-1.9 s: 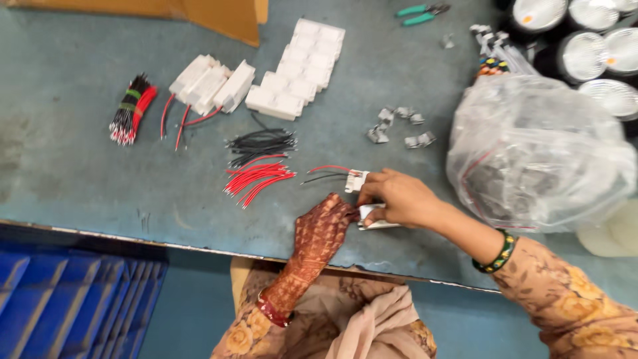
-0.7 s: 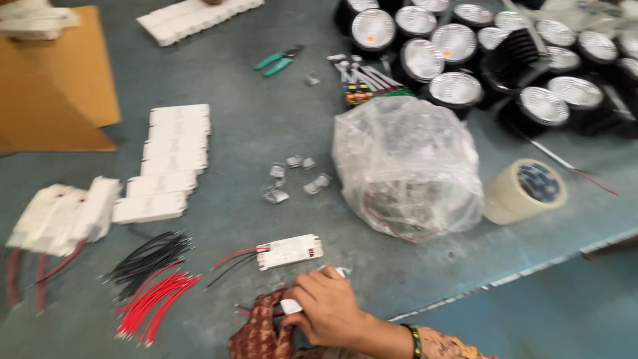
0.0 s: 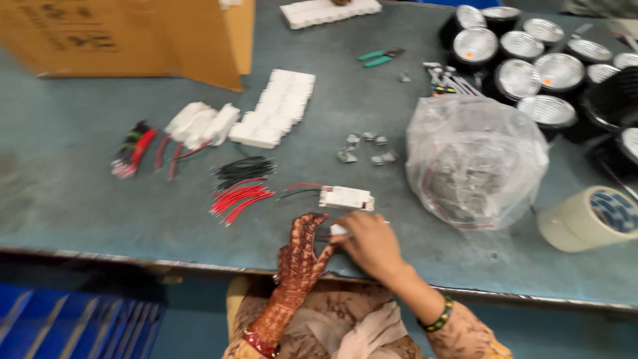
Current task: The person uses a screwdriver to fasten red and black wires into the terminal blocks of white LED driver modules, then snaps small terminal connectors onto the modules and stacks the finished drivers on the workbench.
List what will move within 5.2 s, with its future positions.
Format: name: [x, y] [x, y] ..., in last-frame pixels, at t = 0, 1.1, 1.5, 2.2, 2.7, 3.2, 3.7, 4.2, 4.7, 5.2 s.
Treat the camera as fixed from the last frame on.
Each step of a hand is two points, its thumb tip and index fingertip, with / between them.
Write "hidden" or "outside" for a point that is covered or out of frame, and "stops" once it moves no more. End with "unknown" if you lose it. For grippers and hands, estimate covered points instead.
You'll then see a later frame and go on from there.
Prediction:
white LED driver with red and black wires: [351, 228] [171, 133] [157, 149] stops
white LED driver with red and black wires: [347, 198] [347, 198] [343, 199] [349, 221] [346, 212] [346, 212] [346, 212] [346, 218] [337, 221] [331, 220]
small grey terminal cover: hidden hidden hidden [296, 254] [337, 243] [339, 236] [349, 240] [401, 223] [336, 220] [337, 224]
left hand: [337, 246]/[323, 218] [178, 114]/[161, 111] [276, 223]/[282, 218] [268, 231]/[288, 221] [335, 250]/[331, 229] [323, 235]/[328, 225] [336, 229]/[331, 224] [321, 233]/[319, 221] [326, 235]/[324, 222] [328, 240]/[325, 225]
right hand: [335, 240]/[340, 223] [386, 189]/[407, 154] [351, 218]/[353, 191] [340, 255]/[342, 219] [343, 245]/[338, 231] [343, 240]/[345, 230] [357, 243]/[353, 230] [403, 228]/[401, 210] [339, 226]/[333, 212] [341, 230]/[334, 218]

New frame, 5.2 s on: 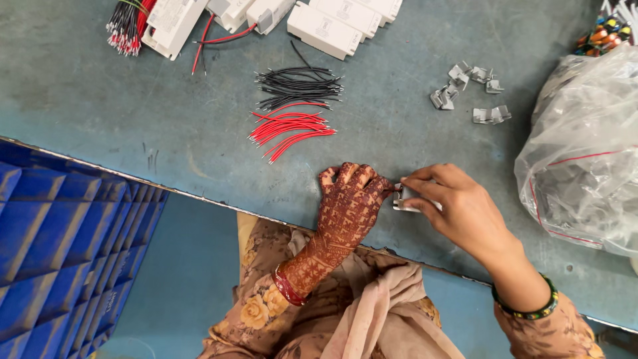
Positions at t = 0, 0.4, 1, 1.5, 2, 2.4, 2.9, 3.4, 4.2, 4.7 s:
white LED driver with red and black wires: [417, 198] [417, 197] [419, 198] [413, 198] [418, 200] [418, 209] [416, 208] [385, 148] outside outside
left hand: [385, 202]/[387, 185] [384, 205]/[387, 186] [383, 203]/[385, 183] [374, 197]/[377, 177] [385, 208]/[390, 187] [387, 219]/[391, 196] [385, 219]/[389, 193] [355, 165]/[348, 136] [321, 59]/outside [309, 60]/outside
right hand: [410, 201]/[406, 183] [415, 203]/[405, 183] [406, 205]/[403, 187] [396, 200]/[399, 180] [396, 215]/[402, 183] [393, 219]/[403, 190] [390, 209]/[403, 186] [438, 220]/[454, 206] [384, 235]/[390, 222] [378, 244]/[387, 225]

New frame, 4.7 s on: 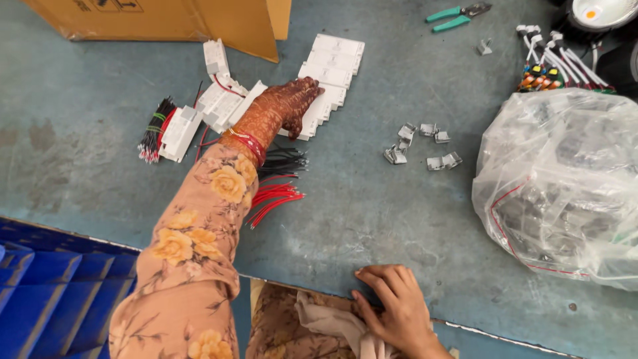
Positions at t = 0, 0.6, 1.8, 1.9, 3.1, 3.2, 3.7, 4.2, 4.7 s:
bunch of three white LED drivers: [314, 112] [319, 123] [396, 230] [399, 230] [400, 229] [400, 229] [400, 229] [396, 225] [388, 219]
left hand: [291, 141]/[323, 87] [291, 154]/[335, 97] [381, 256]/[381, 206] [386, 245]/[389, 213] [297, 257]/[305, 248] [296, 253]/[302, 244] [307, 277]/[313, 256] [377, 224]/[353, 192] [388, 225]/[371, 181]
right hand: [357, 295]/[360, 274] [357, 291]/[359, 274] [382, 271]/[418, 207] [382, 265]/[424, 208] [433, 279]/[441, 269] [434, 277]/[441, 268] [463, 270]/[466, 251] [413, 206]/[403, 180] [415, 250]/[418, 196]

